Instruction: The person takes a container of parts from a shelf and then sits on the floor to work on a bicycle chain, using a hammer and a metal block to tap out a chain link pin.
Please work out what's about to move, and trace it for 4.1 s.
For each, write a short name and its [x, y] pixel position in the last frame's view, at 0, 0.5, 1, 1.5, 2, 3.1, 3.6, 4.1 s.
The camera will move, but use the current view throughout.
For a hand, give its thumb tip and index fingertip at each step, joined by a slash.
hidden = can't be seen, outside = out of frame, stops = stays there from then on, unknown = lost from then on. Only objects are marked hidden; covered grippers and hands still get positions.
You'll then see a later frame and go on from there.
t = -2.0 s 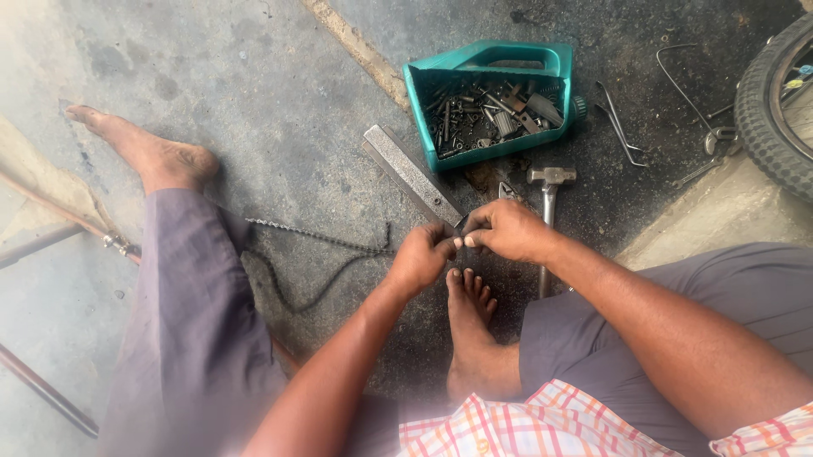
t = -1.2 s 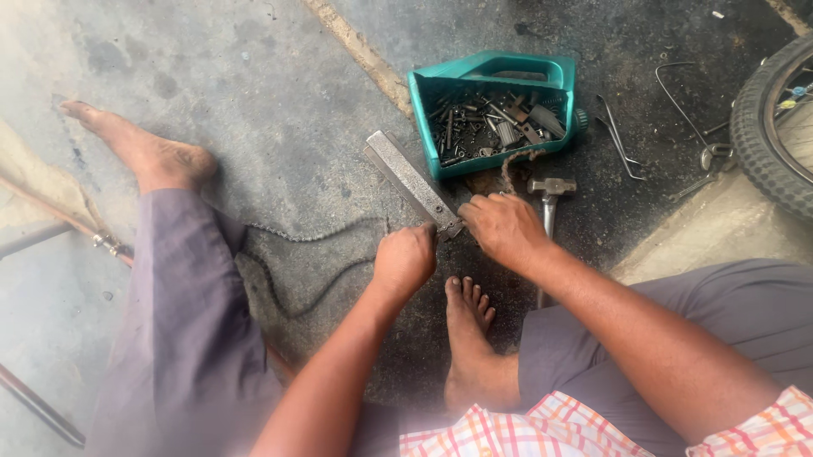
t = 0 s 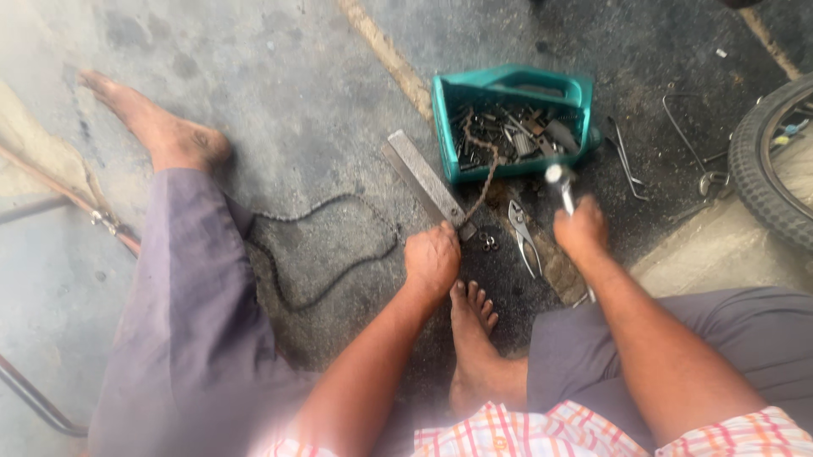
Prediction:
long bicycle chain: [338, 197] [343, 187] [340, 187] [341, 197] [341, 189] [339, 166] [338, 169] [346, 169]
short rusty chain piece: [493, 155] [499, 148] [501, 149] [500, 155] [502, 152] [499, 142] [500, 145] [507, 145]
steel hammer: [565, 197] [485, 228] [483, 228] [498, 223] [565, 206] [566, 200] [566, 200] [572, 203]
left hand: [448, 235]/[443, 241] [450, 233]/[445, 237] [451, 236]/[444, 237] [453, 234]/[448, 238] [454, 235]/[443, 236] [443, 229]/[434, 220] [442, 233]/[431, 221] [445, 230]/[438, 222]
right hand: [558, 212]/[572, 209] [493, 243]/[504, 223] [492, 240]/[502, 227] [505, 236]/[518, 220] [554, 198]/[568, 187] [462, 213]/[461, 196] [461, 216]/[458, 192] [560, 212]/[582, 198]

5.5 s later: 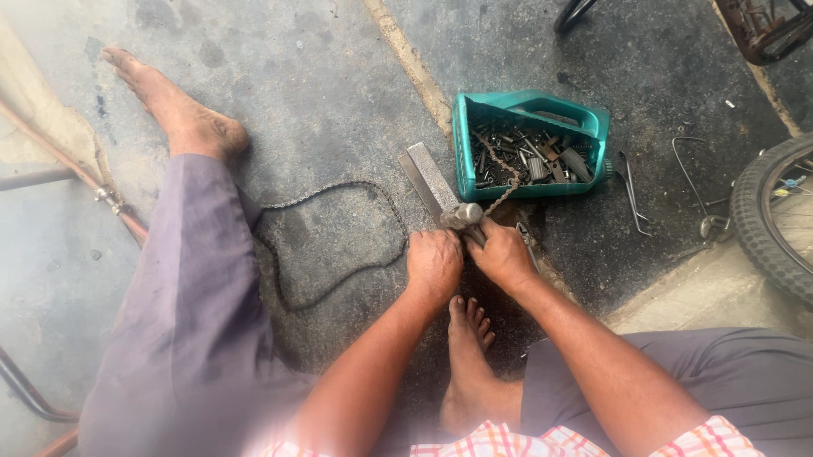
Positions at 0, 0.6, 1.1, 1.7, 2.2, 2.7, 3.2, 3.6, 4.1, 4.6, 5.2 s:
steel hammer: [473, 228] [514, 251] [573, 245] [585, 249] [585, 249] [589, 246] [528, 228] [490, 245] [487, 244] [533, 229] [518, 232]
right hand: [471, 242]/[476, 234] [504, 250]/[510, 242] [554, 237]/[557, 244] [497, 247]/[497, 234] [486, 238]/[500, 231] [576, 249]/[597, 246] [524, 237]/[531, 233] [490, 254]/[503, 240] [488, 253]/[501, 239] [523, 236]/[534, 231] [509, 243]/[523, 232]

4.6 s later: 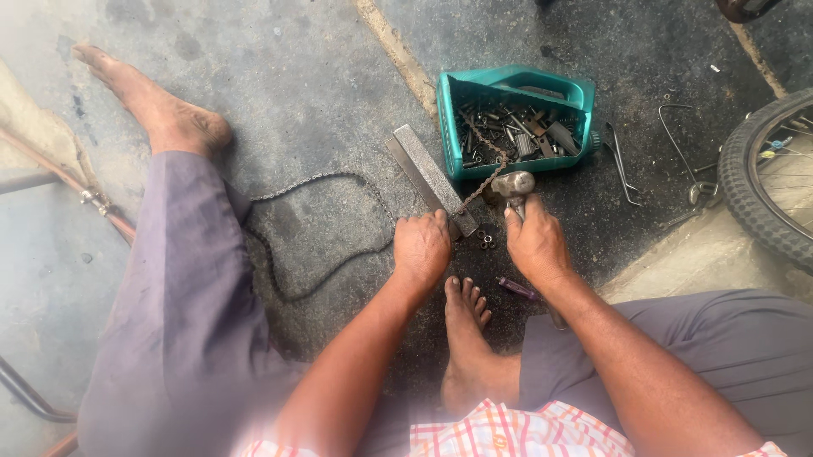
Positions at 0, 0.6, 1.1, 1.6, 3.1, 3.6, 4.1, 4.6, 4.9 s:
short rusty chain piece: [503, 156] [496, 152] [494, 154] [493, 154] [493, 158] [497, 153] [498, 152] [491, 145] [491, 145]
steel hammer: [516, 203] [501, 207] [473, 216] [470, 219] [574, 203] stops
steel pliers: [514, 224] [514, 224] [514, 224] [514, 224] [514, 224] [512, 269] [502, 277] stops
right hand: [509, 212]/[520, 206] [494, 219]/[508, 208] [476, 231]/[488, 214] [476, 231]/[489, 213] [531, 221]/[545, 221] [514, 274]/[523, 272] [524, 212]/[536, 211] [509, 128]/[501, 117] [507, 122]/[506, 126]

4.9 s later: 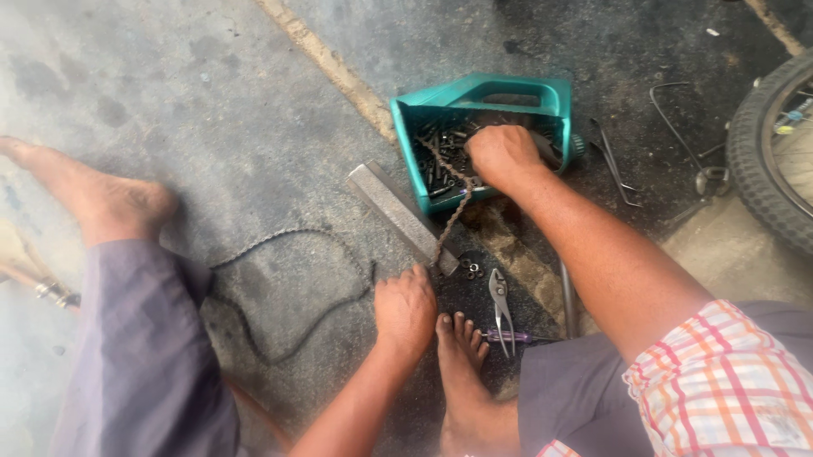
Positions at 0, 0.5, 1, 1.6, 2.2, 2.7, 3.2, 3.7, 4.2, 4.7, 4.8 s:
long bicycle chain: [302, 230] [283, 235] [283, 241] [285, 245] [288, 244] [290, 246] [281, 242] [285, 246] [292, 246] [296, 253] [295, 253]
short rusty chain piece: [467, 185] [463, 187] [465, 192] [466, 196] [470, 197] [467, 197] [467, 189] [468, 196] stops
steel hammer: [568, 282] [568, 282] [568, 282] [568, 282] [549, 251] [510, 256] [450, 300] [535, 260] [549, 271] [541, 268] [541, 268]
left hand: [423, 293]/[414, 282] [426, 295]/[411, 288] [424, 289]/[415, 288] [426, 298]/[414, 292] [426, 290]/[418, 288] [427, 291]/[417, 290] [426, 291]/[422, 290] [431, 293]/[418, 289] [433, 281]/[427, 284] stops
right hand: [483, 155]/[483, 158] [467, 174]/[466, 161] [495, 203]/[501, 194] [441, 266]/[440, 256] [529, 227]/[560, 212] [515, 255]/[521, 247] [460, 285]/[473, 260] [521, 246]/[523, 252] [521, 239]/[535, 233] [502, 247]/[509, 238] [494, 245]/[501, 234]

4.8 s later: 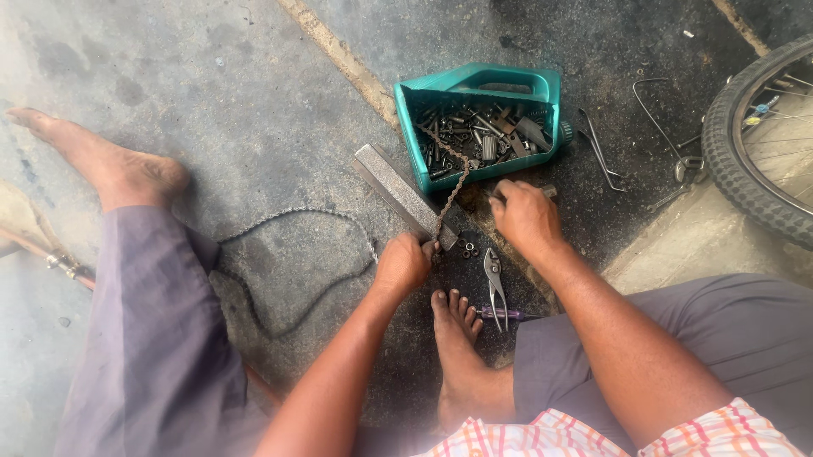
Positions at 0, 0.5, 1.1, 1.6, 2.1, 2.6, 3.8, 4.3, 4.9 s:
long bicycle chain: [302, 209] [290, 218] [295, 264] [295, 259] [295, 259] [295, 253] [295, 256] [288, 250] [258, 194]
short rusty chain piece: [466, 164] [450, 180] hidden hidden hidden hidden [497, 174] [507, 119] [522, 43]
left hand: [435, 242]/[431, 243] [427, 231]/[423, 220] [438, 286]/[438, 290] [434, 262]/[433, 262] [428, 249]/[430, 250] [433, 250]/[432, 253] [441, 265]/[441, 254] [404, 227]/[409, 220] [360, 187]/[367, 173]
right hand: [492, 206]/[498, 196] [444, 227]/[438, 207] [464, 283]/[448, 261] [453, 259]/[446, 238] [447, 249]/[445, 229] [446, 253]/[455, 243] [492, 178]/[485, 177] [471, 109]/[478, 68] [392, 232]/[385, 222]

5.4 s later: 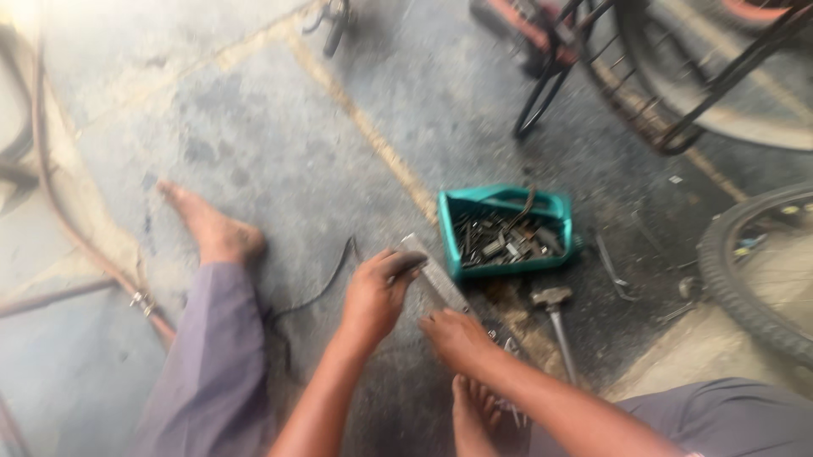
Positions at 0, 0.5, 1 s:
long bicycle chain: [340, 264] [464, 344] [629, 385]
left hand: [417, 267]/[423, 255] [364, 173]/[383, 147] [483, 33]/outside
right hand: [438, 334]/[429, 327] [592, 332]/[588, 314] outside

